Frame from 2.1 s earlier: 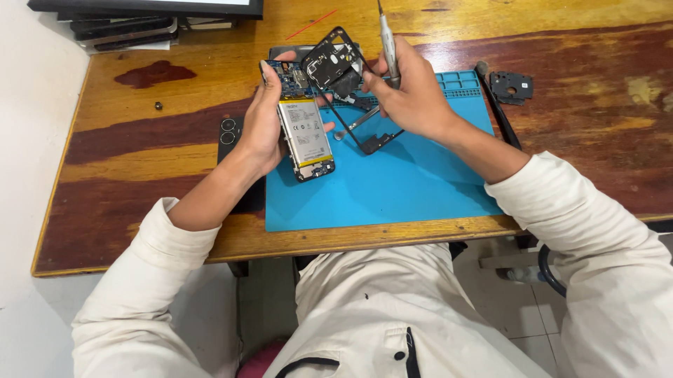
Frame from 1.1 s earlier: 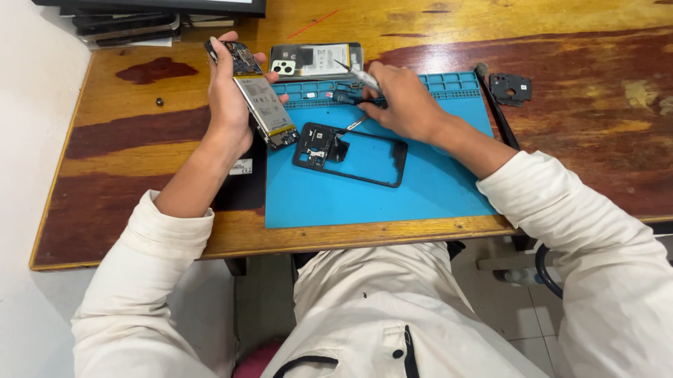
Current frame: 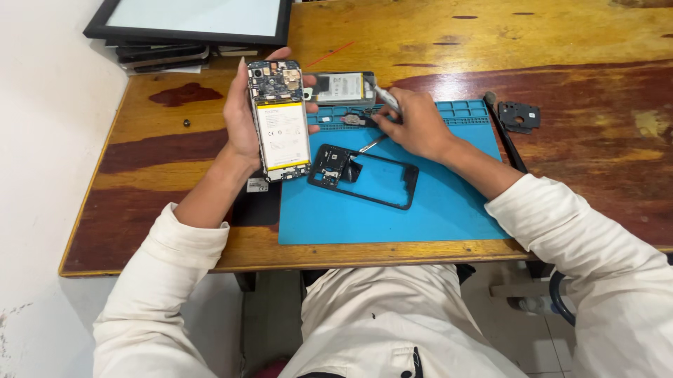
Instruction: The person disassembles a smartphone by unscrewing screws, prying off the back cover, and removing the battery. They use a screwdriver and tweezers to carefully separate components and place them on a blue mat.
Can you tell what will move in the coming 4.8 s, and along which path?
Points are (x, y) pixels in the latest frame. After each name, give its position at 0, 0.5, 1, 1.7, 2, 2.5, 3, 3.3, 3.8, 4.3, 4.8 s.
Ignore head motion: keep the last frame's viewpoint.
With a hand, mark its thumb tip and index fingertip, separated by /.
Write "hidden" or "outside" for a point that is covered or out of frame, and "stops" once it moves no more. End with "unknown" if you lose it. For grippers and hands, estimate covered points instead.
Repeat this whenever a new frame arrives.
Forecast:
opened smartphone body: (279, 121) (270, 117) (266, 126) (273, 131) (273, 130) (276, 128) (276, 128) (279, 130) (299, 181) (304, 172) (306, 171)
black plastic phone midframe: (363, 176) (363, 176) (363, 176) (363, 176) (363, 176) (363, 176) (409, 143) (409, 154) (414, 164) stops
silver precision screwdriver: (388, 99) (402, 103) (462, 144) (459, 133) stops
flat metal pry tool: (374, 143) (374, 143) (374, 143) (374, 143) (387, 141) (406, 122) (422, 107) (409, 106) (390, 114) (381, 123) (386, 116)
white battery with yellow edges: (283, 135) (275, 129) (269, 139) (276, 143) (276, 143) (279, 141) (279, 141) (280, 144) (291, 193) (297, 184) (299, 182)
left hand: (240, 45)/(301, 27) (261, 90)/(301, 66) (258, 104)/(291, 86) (269, 107)/(301, 90) (269, 106)/(299, 89) (272, 100)/(298, 84) (273, 99)/(298, 83) (276, 103)/(308, 100) (323, 152)/(347, 159) (315, 107)/(353, 144) (299, 100)/(351, 128)
right hand: (361, 114)/(375, 108) (385, 105)/(409, 113) (431, 138)/(463, 148) (348, 143)/(348, 123) (367, 155)/(364, 142) (362, 126)/(376, 120) (416, 130)/(427, 121) (402, 120)/(418, 125) (373, 116)/(361, 125) (364, 121)/(356, 134) (364, 113)/(357, 126)

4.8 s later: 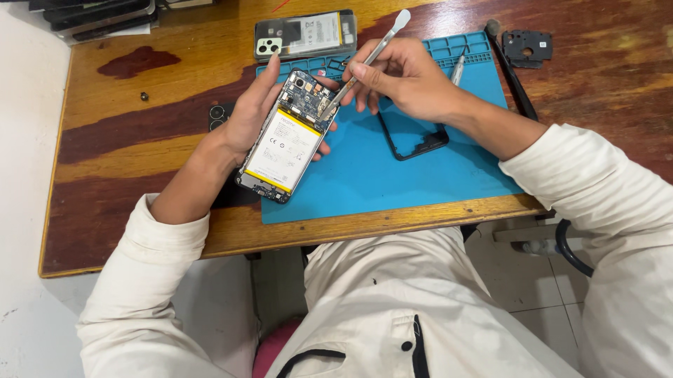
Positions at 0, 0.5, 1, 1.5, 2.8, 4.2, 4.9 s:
opened smartphone body: (289, 136) (288, 137) (291, 139) (292, 140) (271, 101) (262, 98) (264, 95)
flat metal pry tool: (365, 65) (362, 67) (362, 68) (356, 66) (365, 67) (347, 101) (357, 74)
white battery with yellow edges: (283, 150) (283, 151) (286, 153) (287, 155) (276, 118) (274, 111) (275, 112)
left hand: (269, 54)/(335, 82) (271, 55)/(336, 84) (274, 57)/(339, 91) (275, 56)/(340, 97) (225, 29)/(291, 48) (233, 49)/(256, 22) (249, 45)/(262, 14)
right hand: (345, 63)/(339, 79) (341, 57)/(334, 77) (338, 58)/(333, 80) (338, 64)/(327, 75) (343, 65)/(332, 69) (332, 101)/(323, 92) (346, 62)/(325, 84)

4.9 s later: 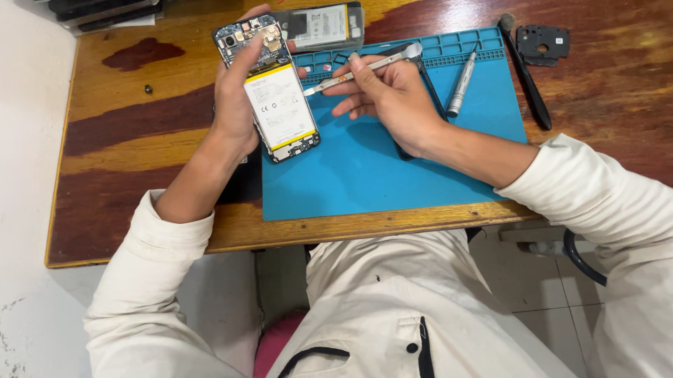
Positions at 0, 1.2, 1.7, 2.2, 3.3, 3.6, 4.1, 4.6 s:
opened smartphone body: (269, 89) (256, 82) (230, 68) (282, 102) (283, 107) stops
flat metal pry tool: (364, 69) (402, 90) (386, 102) (404, 101) (340, 95) (334, 99) (333, 96) (351, 111)
white battery with yellow edges: (280, 107) (320, 102) (327, 129) (328, 140) stops
left hand: (255, 38)/(268, 5) (249, 26)/outside (198, 2)/(230, 5) (266, 38)/(307, 36) (278, 46)/(309, 59) (280, 44)/(311, 55) (284, 43)/(313, 56) (285, 40)/(315, 57)
right hand: (353, 56)/(332, 78) (338, 95)/(360, 91) (337, 117)/(356, 113) (350, 122)/(383, 118) (336, 135)/(315, 76) (332, 142)/(310, 84) (333, 140)/(310, 83) (339, 125)/(316, 82)

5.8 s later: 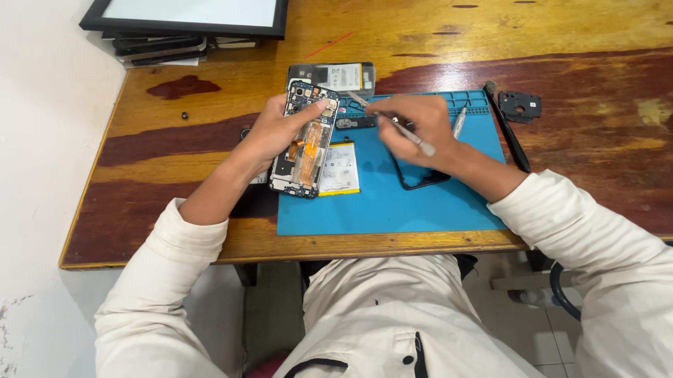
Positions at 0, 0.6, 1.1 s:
flat metal pry tool: (391, 123) (396, 109) (394, 107)
right hand: (376, 111)/(368, 100) (382, 83)/(368, 94) (382, 77)/(366, 95)

